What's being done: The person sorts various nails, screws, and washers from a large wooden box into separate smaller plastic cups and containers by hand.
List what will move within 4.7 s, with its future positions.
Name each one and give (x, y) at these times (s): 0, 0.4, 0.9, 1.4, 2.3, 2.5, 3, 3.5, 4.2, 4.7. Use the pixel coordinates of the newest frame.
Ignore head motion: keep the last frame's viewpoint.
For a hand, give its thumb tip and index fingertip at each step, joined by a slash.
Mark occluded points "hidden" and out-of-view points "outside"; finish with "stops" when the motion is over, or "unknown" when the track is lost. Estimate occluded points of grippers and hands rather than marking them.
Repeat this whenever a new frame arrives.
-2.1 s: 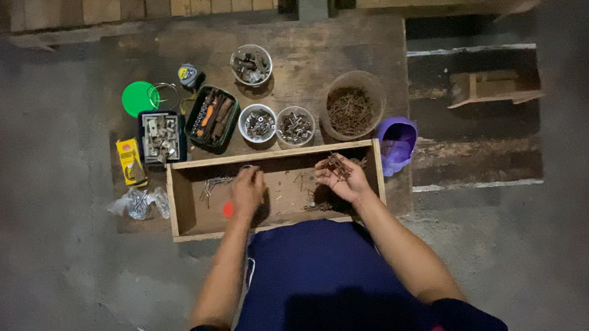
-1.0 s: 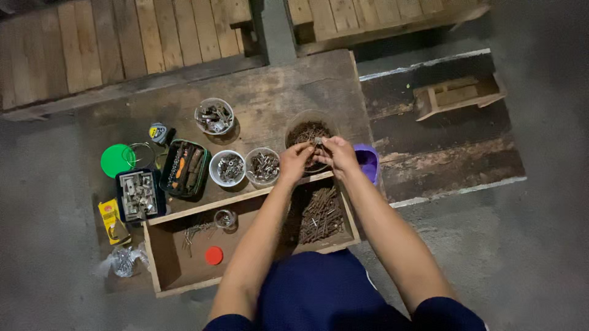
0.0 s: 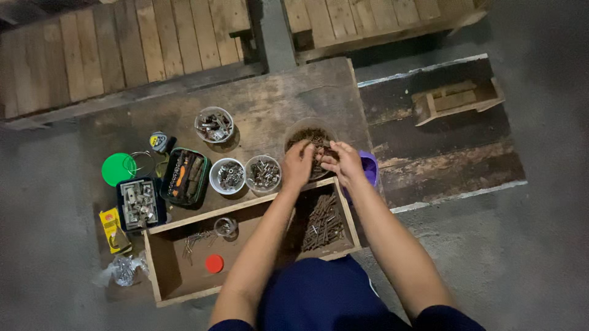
handful of rusty nails: (322, 154) (322, 154) (321, 154) (323, 157) (332, 157) (324, 161) (309, 187) hidden hidden hidden
left hand: (310, 147)/(307, 141) (305, 148)/(304, 144) (321, 153)/(316, 145) (319, 154)/(317, 156) (308, 149)/(305, 146) (315, 149)/(314, 148) (298, 178)/(298, 174) (240, 241)/(238, 235) (240, 247)/(239, 241) (242, 248)/(240, 242)
right hand: (333, 143)/(330, 146) (332, 143)/(329, 145) (327, 144)/(326, 149) (327, 143)/(326, 153) (337, 141)/(335, 145) (327, 147)/(326, 153) (310, 178)/(309, 179) (309, 207)/(316, 205) (305, 196)/(306, 196) (293, 209)/(295, 208)

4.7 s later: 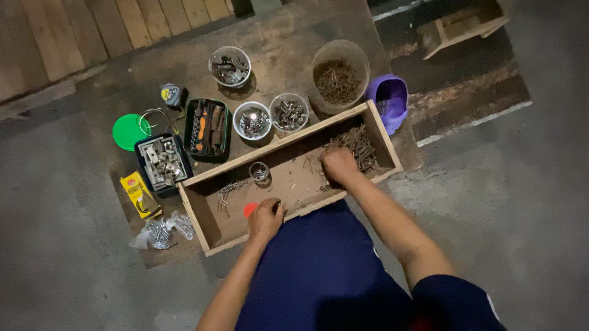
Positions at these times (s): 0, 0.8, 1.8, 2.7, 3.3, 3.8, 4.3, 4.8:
handful of rusty nails: hidden (330, 167) (350, 153) (336, 159) (339, 149) (360, 134) (356, 97) (352, 92)
left hand: (283, 204)/(278, 201) (277, 201)/(272, 198) (352, 145)/(350, 137) (272, 172)/(273, 169) (255, 183)/(253, 181) (287, 153)/(282, 149) (354, 104)/(344, 93) (349, 101)/(345, 102)
right hand: (325, 161)/(327, 160) (326, 162)/(326, 163) (353, 143)/(348, 146) (341, 145)/(337, 149) (347, 133)/(335, 140) (369, 118)/(354, 119) (374, 84)/(360, 83) (362, 81)/(362, 84)

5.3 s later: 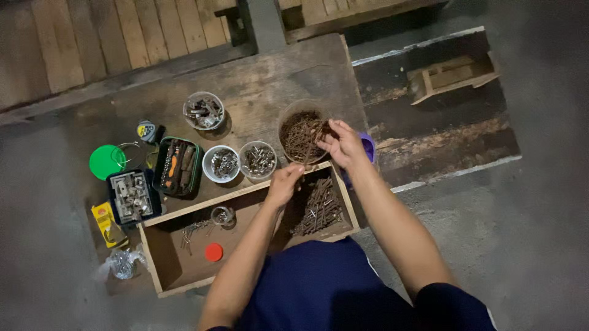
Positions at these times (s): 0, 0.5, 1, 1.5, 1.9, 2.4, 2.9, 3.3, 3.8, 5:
handful of rusty nails: (322, 131) (349, 110) (367, 110) (322, 130) (313, 138) (317, 137) (314, 138) (318, 135) (320, 138) (331, 138)
left hand: (302, 168)/(307, 171) (346, 158)/(343, 156) (360, 156)/(353, 154) (321, 136)/(310, 119) (308, 136)/(307, 124) (292, 129)/(293, 123) (316, 138)/(312, 130) (302, 134)/(305, 131) (312, 132)/(305, 119) (310, 137)/(307, 135)
right hand: (333, 122)/(330, 123) (363, 100)/(358, 101) (382, 100)/(375, 103) (333, 121)/(332, 126) (316, 130)/(316, 134) (325, 125)/(324, 129) (320, 130)/(320, 135) (327, 123)/(320, 126) (328, 127)/(320, 128) (336, 120)/(334, 124)

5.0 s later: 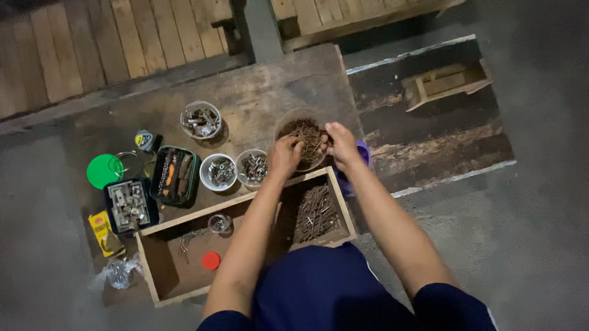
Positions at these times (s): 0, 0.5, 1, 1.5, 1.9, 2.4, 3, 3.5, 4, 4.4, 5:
handful of rusty nails: (323, 143) (330, 176) hidden hidden hidden hidden hidden hidden hidden hidden hidden
handful of rusty nails: hidden hidden hidden hidden hidden hidden (283, 223) (288, 216) (284, 212) stops
silver metal nut: hidden hidden hidden hidden hidden hidden hidden (285, 208) (279, 202) (277, 200) (274, 203)
left hand: (302, 144)/(299, 141) (261, 185)/(261, 180) (254, 237)/(252, 230) (248, 249)/(247, 244) (260, 245)/(262, 240) (267, 244)/(269, 238) (261, 232)/(262, 226) (259, 225)/(260, 218) (266, 219)/(264, 210) (267, 215)/(261, 210) (261, 214)/(260, 210)
right hand: (328, 125)/(326, 130) (327, 160)/(328, 167) (293, 206)/(300, 203) (287, 218)/(294, 214) (295, 226)/(292, 222) (290, 235)/(290, 232) (282, 220)/(284, 211) (290, 206)/(290, 209) (286, 201)/(286, 207) (286, 201)/(285, 205) (282, 202)/(282, 206)

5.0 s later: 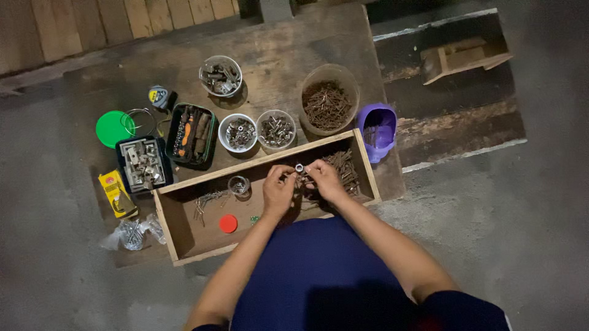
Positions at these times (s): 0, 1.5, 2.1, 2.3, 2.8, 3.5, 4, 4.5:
silver metal nut: (299, 168) (300, 163) (298, 168) (298, 168) (289, 162) (281, 154) hidden hidden
left hand: (293, 175)/(292, 171) (288, 173)/(287, 165) (296, 173)/(294, 164) (295, 170)/(292, 165) (285, 156)/(291, 161) (277, 148)/(282, 158) (248, 134)/(242, 126) (309, 175)/(306, 169)

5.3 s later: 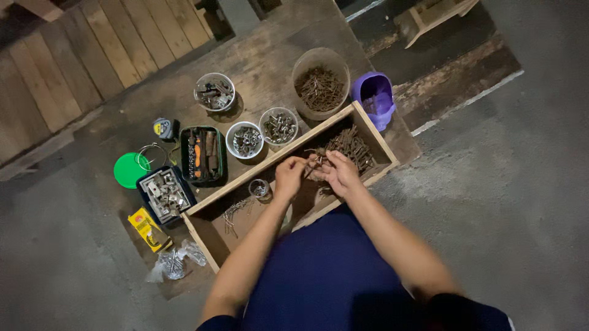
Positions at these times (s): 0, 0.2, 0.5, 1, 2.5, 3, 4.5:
left hand: (303, 161)/(306, 162) (312, 160)/(312, 159) (314, 161)/(314, 161) (274, 175)/(275, 175) (300, 167)/(296, 158) (302, 173)/(300, 169) (280, 178)/(280, 178)

